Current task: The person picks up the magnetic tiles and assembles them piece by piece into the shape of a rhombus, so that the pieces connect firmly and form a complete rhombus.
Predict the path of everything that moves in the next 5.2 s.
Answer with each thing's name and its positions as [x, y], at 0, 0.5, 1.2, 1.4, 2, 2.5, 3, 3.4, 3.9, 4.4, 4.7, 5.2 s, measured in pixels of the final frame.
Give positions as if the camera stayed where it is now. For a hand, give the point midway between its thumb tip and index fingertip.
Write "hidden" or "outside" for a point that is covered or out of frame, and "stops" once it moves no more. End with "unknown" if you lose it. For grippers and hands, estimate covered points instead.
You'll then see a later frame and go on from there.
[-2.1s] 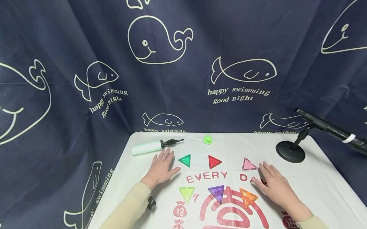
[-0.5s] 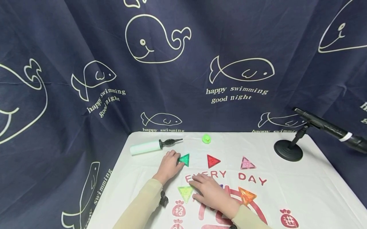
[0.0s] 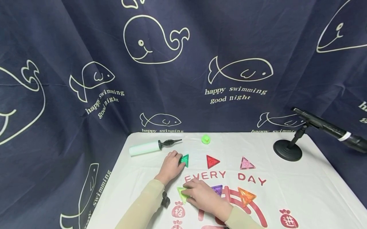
lime green triangle tile: [183, 193] [184, 193] [184, 192] [183, 190] [183, 187] [183, 184] [183, 180] [183, 174] [182, 169] [182, 165] stops
left hand: [187, 160] [187, 160] [186, 159] [186, 159] [182, 159] [182, 160] [182, 161] [181, 162] [181, 163] stops
right hand: [186, 197] [186, 198] [187, 196] [187, 195] [187, 190] [187, 187] [187, 182] [187, 178] [187, 173] [187, 169] stops

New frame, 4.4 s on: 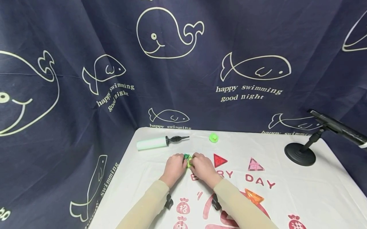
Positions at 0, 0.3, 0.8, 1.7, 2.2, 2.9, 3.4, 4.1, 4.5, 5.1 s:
red triangle tile: [219, 160] [219, 160] [219, 160] [219, 160] [218, 160] [218, 161] [220, 160] [217, 161] [211, 162] [203, 161]
right hand: [193, 167] [193, 166] [193, 166] [199, 161] [221, 158] [225, 161] [227, 162] [224, 162] [218, 163] [211, 166]

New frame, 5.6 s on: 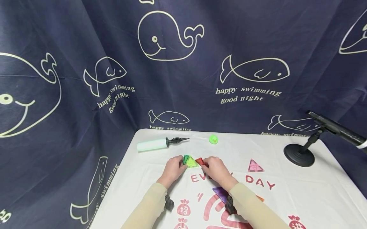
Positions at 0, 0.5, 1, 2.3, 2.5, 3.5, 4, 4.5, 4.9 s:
left hand: [189, 166] [189, 166] [189, 166] [190, 166] [190, 166] [191, 164] [204, 173] [226, 193] [226, 194]
right hand: [206, 167] [202, 165] [200, 163] [200, 166] [200, 166] [206, 163] [235, 160] [256, 166] [261, 171]

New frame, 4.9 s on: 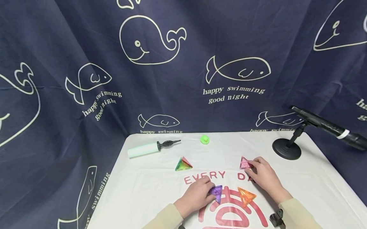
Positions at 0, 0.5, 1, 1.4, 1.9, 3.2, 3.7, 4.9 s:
pink triangle tile: [245, 164] [245, 164] [245, 163] [245, 164] [241, 166] [229, 170] [224, 171] [215, 170]
purple triangle tile: [217, 193] [217, 192] [217, 192] [217, 192] [214, 188] [210, 173] [210, 168] [210, 165]
left hand: [219, 193] [219, 194] [219, 193] [219, 194] [217, 187] [211, 174] [211, 171] [212, 171]
right hand: [251, 168] [252, 167] [252, 166] [251, 167] [247, 168] [235, 173] [229, 173] [220, 172]

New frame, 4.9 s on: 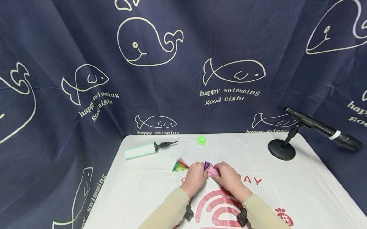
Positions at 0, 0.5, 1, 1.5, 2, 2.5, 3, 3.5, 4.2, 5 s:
orange triangle tile: [242, 197] [242, 197] [242, 197] [242, 197] [242, 197] [241, 197] [242, 196] [242, 196] [242, 194] [240, 187]
right hand: [217, 173] [216, 172] [217, 173] [227, 175] [239, 180] [246, 193] [248, 199] [248, 200] [247, 198] [244, 190]

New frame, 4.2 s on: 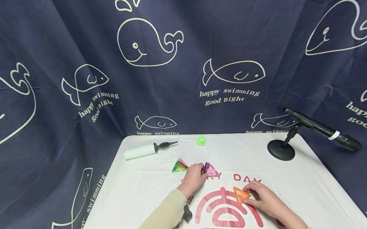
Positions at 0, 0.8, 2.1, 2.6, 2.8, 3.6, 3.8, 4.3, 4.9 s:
orange triangle tile: [241, 195] [239, 187] [231, 176] [225, 172] [223, 170] [217, 166] stops
right hand: [247, 198] [243, 190] [241, 182] [232, 177] [230, 177] [223, 171] [222, 170] [220, 172] [219, 172]

